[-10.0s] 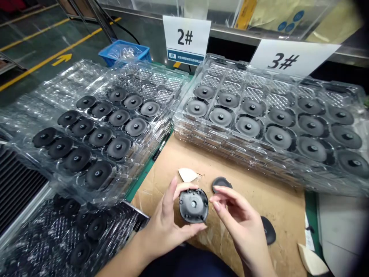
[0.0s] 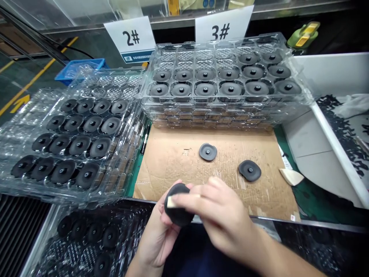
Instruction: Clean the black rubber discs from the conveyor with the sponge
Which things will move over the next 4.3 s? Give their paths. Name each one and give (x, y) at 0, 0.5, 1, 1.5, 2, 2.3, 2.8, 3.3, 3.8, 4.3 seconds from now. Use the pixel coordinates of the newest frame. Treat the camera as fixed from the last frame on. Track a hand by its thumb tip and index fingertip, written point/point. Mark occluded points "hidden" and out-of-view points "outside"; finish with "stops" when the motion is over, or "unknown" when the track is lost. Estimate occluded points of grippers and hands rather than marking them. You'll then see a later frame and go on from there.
black rubber disc: (179, 205) (176, 196) (175, 202) (185, 203) (190, 205) (182, 202) (186, 208) (179, 202) (171, 203) (171, 199)
cream wedge sponge: (172, 202) (195, 179) (176, 224) (202, 198) (180, 178) (185, 183) (191, 188) (169, 189) (199, 183) (152, 222)
left hand: (169, 207)/(176, 182) (164, 205)/(172, 180) (170, 209)/(174, 182) (170, 213)/(179, 183) (176, 206)/(192, 189) (156, 204)/(179, 181) (174, 209)/(187, 187) (165, 216)/(177, 182) (155, 215)/(166, 181) (161, 213)/(169, 183)
right hand: (203, 192)/(182, 188) (200, 186)/(189, 177) (178, 219)/(160, 219) (212, 206)/(198, 204) (201, 188)/(179, 186) (209, 189)/(199, 183) (194, 190)/(180, 186) (191, 189)/(173, 190) (205, 186)/(196, 172) (175, 226)/(153, 218)

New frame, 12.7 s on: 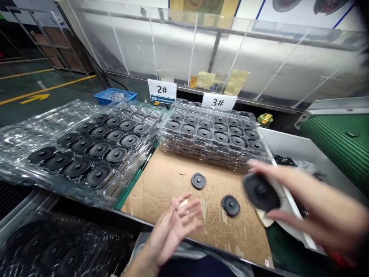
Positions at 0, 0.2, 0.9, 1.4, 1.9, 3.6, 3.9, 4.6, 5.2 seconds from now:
cream wedge sponge: (184, 202) (184, 202) (184, 202) (184, 202) (181, 199) (201, 222) (191, 208) (185, 203) (196, 197)
black rubber disc: (261, 192) (188, 224) (161, 220) (153, 222) (156, 205) hidden hidden (186, 214) (191, 208)
left hand: (176, 199)/(190, 195) (181, 197)/(198, 195) (154, 205)/(171, 199) (142, 213)/(165, 207) (144, 204)/(155, 193) unknown
right hand: (247, 224)/(233, 178) (197, 252)/(189, 201) (161, 238)/(162, 202) (158, 239)/(162, 201) (182, 202)/(180, 195) (217, 227)/(201, 221) (213, 213)/(198, 209) (205, 210)/(197, 193) (206, 210)/(194, 201)

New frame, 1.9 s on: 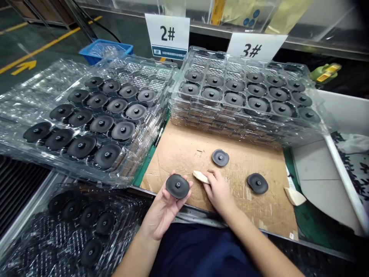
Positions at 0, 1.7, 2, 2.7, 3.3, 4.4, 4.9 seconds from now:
cream wedge sponge: (201, 177) (261, 234) (239, 209) (225, 196) (235, 186) (235, 195) (257, 198)
black rubber disc: (178, 186) hidden hidden (221, 204) (231, 201) (231, 206) (230, 196)
right hand: (204, 181)/(200, 173) (302, 250)/(273, 240) (284, 222)/(255, 213) (257, 208)/(247, 187) (260, 209)/(239, 194) (257, 205)/(237, 192) (264, 202)/(256, 189)

